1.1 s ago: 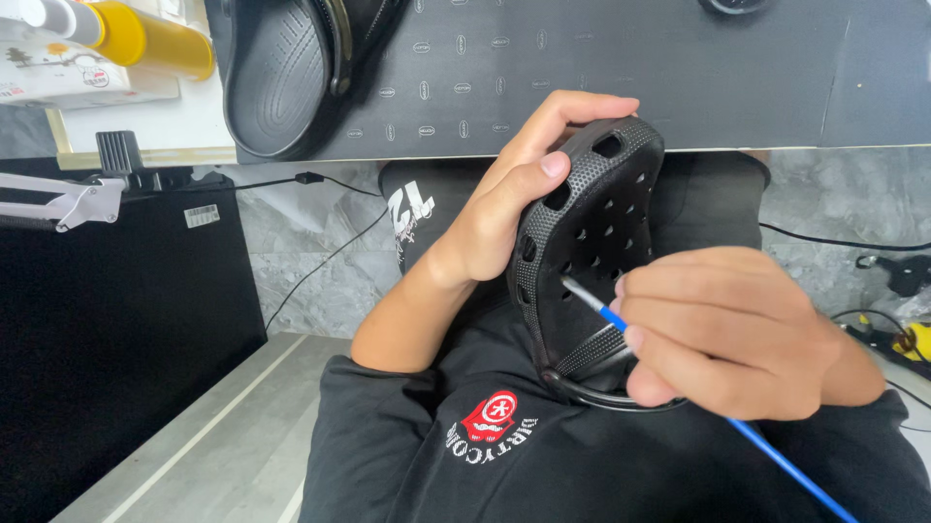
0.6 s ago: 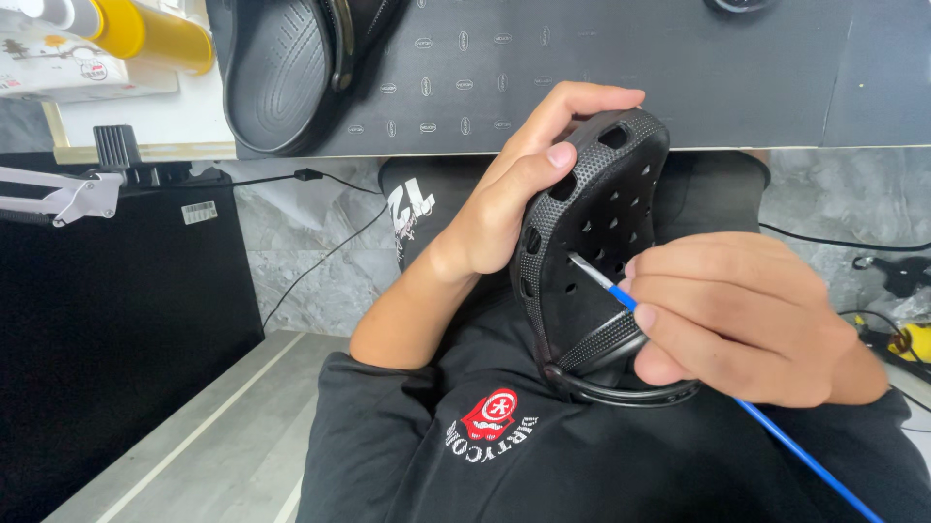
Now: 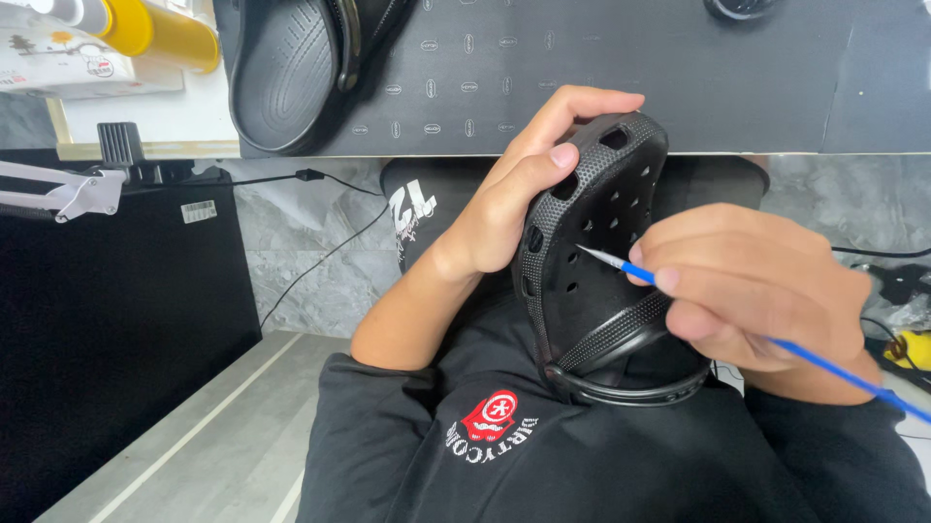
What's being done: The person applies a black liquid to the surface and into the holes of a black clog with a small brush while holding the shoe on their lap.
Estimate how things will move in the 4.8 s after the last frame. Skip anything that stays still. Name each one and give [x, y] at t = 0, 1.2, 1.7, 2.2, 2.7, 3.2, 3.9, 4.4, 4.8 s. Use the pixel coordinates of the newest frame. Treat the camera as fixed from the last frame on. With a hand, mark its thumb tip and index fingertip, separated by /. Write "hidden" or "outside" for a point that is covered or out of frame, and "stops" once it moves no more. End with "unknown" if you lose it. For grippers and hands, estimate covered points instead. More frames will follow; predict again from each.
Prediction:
black clog with plain black strap: [601, 257] [592, 257] [603, 264] [617, 260] [621, 247] [645, 191] [630, 220] [636, 236] [648, 194]
blue-handled paintbrush with black tip: [756, 334] [746, 356] outside outside outside outside outside [902, 343] [852, 337]
left hand: [570, 150]/[624, 115] [557, 147]/[615, 116] [579, 130]/[650, 97] [580, 120]/[666, 68] [573, 118]/[646, 67] [601, 45]/outside [597, 70]/[681, 30] [627, 82]/[717, 42] [639, 50]/[722, 18]
right hand: [645, 318]/[650, 267] [635, 332]/[646, 289] outside outside outside outside/[891, 10] outside [806, 322]/[800, 270] [721, 300]/[752, 244]

